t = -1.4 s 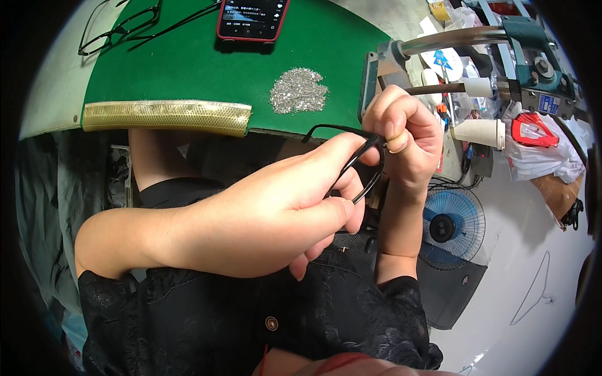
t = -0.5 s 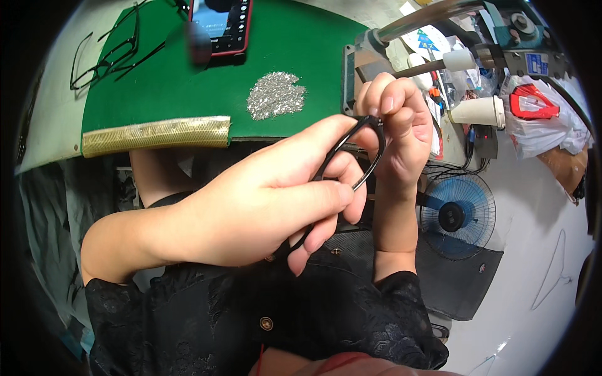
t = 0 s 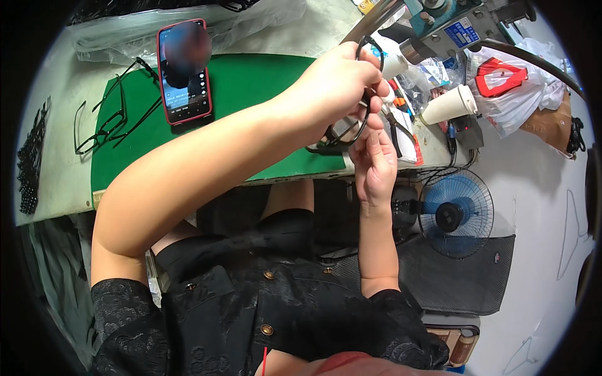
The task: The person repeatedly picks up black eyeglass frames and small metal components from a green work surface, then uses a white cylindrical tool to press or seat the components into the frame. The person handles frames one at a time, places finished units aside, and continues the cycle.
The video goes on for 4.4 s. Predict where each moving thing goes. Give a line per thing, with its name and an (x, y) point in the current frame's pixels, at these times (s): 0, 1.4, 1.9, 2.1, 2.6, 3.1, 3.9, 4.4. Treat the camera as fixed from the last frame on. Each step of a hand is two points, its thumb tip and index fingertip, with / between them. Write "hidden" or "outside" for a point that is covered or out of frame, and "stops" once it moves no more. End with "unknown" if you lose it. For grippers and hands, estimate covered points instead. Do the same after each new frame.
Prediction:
black eyeglass frame: (362, 99) (403, 111) (405, 97) (405, 102) (381, 86) (288, 94) (160, 146) (194, 135)
left hand: (382, 74)/(381, 72) (407, 81)/(414, 85) (406, 89)/(408, 82) (405, 89)/(404, 83) (370, 112)/(370, 99) (269, 123)/(275, 105) (168, 158)/(172, 119) (198, 158)/(204, 112)

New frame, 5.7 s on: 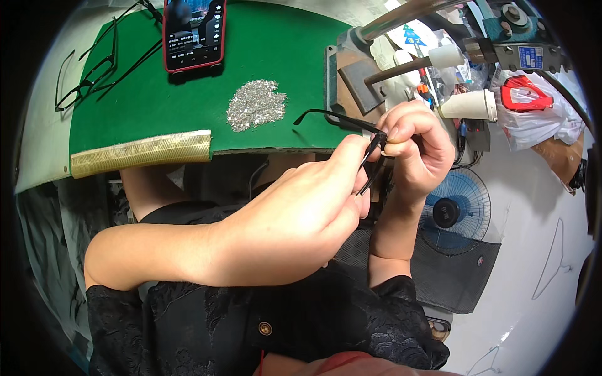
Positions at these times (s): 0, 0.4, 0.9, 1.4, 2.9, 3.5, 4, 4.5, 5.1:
black eyeglass frame: (373, 162) (372, 144) (384, 123) (432, 85) (431, 62) (125, 68) (38, 140) stops
black eyeglass frame: (86, 83) (86, 83) (86, 83) (86, 83) (86, 83) (86, 83) (86, 83) (54, 88) (43, 157)
left hand: (360, 197)/(369, 157) (386, 176)/(385, 155) (432, 124)/(425, 119) (460, 73)/(459, 71) (447, 76)/(447, 79) (126, 97)/(121, 57) unknown
right hand: (382, 136)/(390, 135) (402, 120)/(409, 110) (440, 118)/(442, 94) (426, 125)/(420, 125) (556, 116)/(550, 99) (334, 90)/(293, 47) (280, 133)/(273, 123) (271, 160)/(265, 125) (298, 141)/(297, 121)

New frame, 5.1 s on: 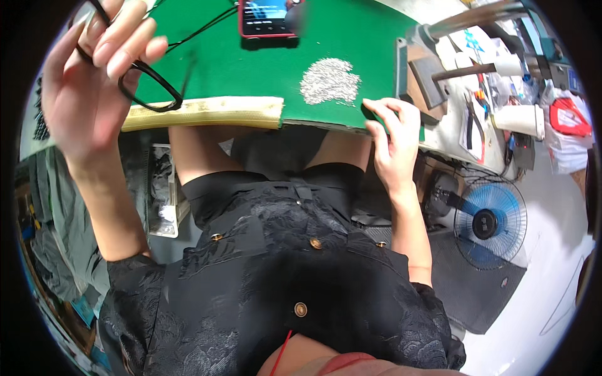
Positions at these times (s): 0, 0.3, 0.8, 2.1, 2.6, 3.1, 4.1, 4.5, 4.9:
black eyeglass frame: (122, 61) (219, 76) (238, 71) (282, 87) (336, 94) (388, 159) (402, 168) (398, 169) (396, 165)
left hand: (103, 22)/(110, 26) (236, 70)/(242, 18) (253, 91)/(250, 33) (287, 110)/(292, 56) (327, 134)/(345, 70) (380, 190)/(398, 144) (384, 201)/(400, 153) (390, 199)/(403, 160) (391, 196)/(404, 154)
right hand: (367, 125)/(368, 106) (368, 112)/(368, 106) (365, 108)/(365, 105) (356, 112)/(365, 107) (376, 103)/(380, 104) (429, 136)/(423, 127) (434, 143)/(433, 138) (439, 144)/(429, 136) (442, 145)/(431, 132)

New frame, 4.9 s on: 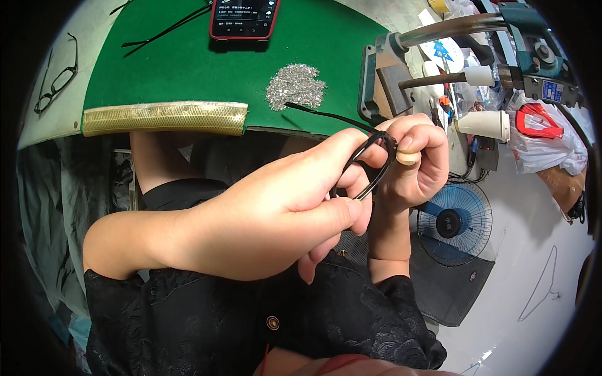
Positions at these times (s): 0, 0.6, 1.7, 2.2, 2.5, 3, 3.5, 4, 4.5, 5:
black eyeglass frame: (360, 171) (393, 148) (472, 112) (472, 116) (469, 113) (462, 79) (282, 58) (111, 111) (133, 88) (359, 102)
black press lever with red knob: (578, 130) (578, 130) (578, 130) (565, 139) (559, 144) (578, 128) stops
left hand: (361, 207)/(371, 163) (402, 174)/(401, 155) (487, 96)/(483, 86) (488, 100)/(486, 90) (486, 96)/(484, 91) (450, 102)/(452, 89) (211, 77)/(295, 32) (76, 53)/(88, 94) (147, 78)/outside (344, 161)/(353, 104)
right hand: (411, 153)/(398, 139) (432, 131)/(432, 116) (504, 145)/(493, 136) unknown

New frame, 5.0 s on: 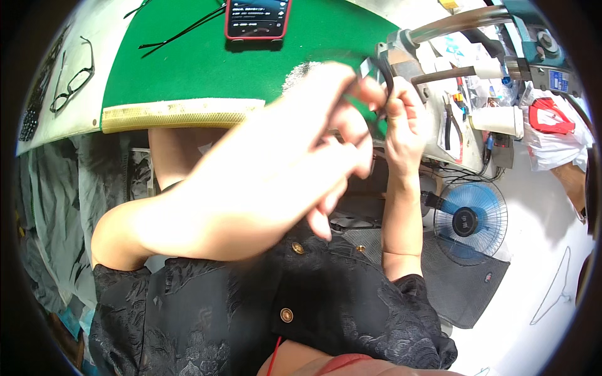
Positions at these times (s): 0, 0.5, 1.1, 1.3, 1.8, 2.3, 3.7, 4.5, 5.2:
black eyeglass frame: (369, 94) (393, 152) (393, 157) (395, 158) (400, 165) (399, 161) (403, 154) (396, 146) (387, 154)
left hand: (356, 149)/(364, 97) (381, 189)/(387, 152) (387, 199)/(393, 164) (383, 201)/(391, 160) (390, 206)/(398, 172) (384, 204)/(392, 161) (388, 197)/(399, 163) (397, 181)/(405, 148) (388, 193)/(394, 151)
right hand: (386, 98)/(384, 105) (423, 126)/(409, 121) (426, 128)/(412, 124) (431, 134)/(413, 124) (440, 140)/(419, 128) (433, 136)/(418, 126) (416, 128)/(430, 121) (425, 188)/(422, 96) (391, 72)/(379, 64)

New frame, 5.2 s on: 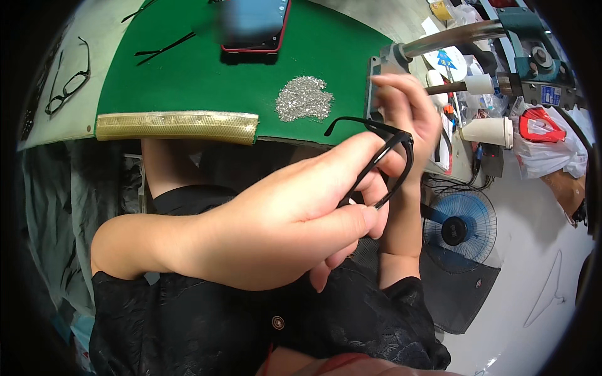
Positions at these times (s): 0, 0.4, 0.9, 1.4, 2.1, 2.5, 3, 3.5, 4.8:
black eyeglass frame: (379, 174) (373, 177) (373, 174) (381, 173) (383, 175) (414, 159) (464, 93) (474, 102) (476, 116)
left hand: (380, 212)/(386, 169) (371, 216)/(383, 175) (373, 215)/(386, 180) (374, 210)/(386, 173) (375, 213)/(389, 178) (410, 194)/(412, 177) (477, 85)/(473, 79) (487, 94)/(483, 88) (489, 107)/(488, 107)
right hand: (385, 89)/(373, 81) (299, 57)/(306, 55) (306, 53)/(313, 52) (420, 142)/(411, 134) (404, 150)/(412, 136) (430, 132)/(445, 123) (447, 131)/(440, 134) (444, 141)/(439, 142) unknown

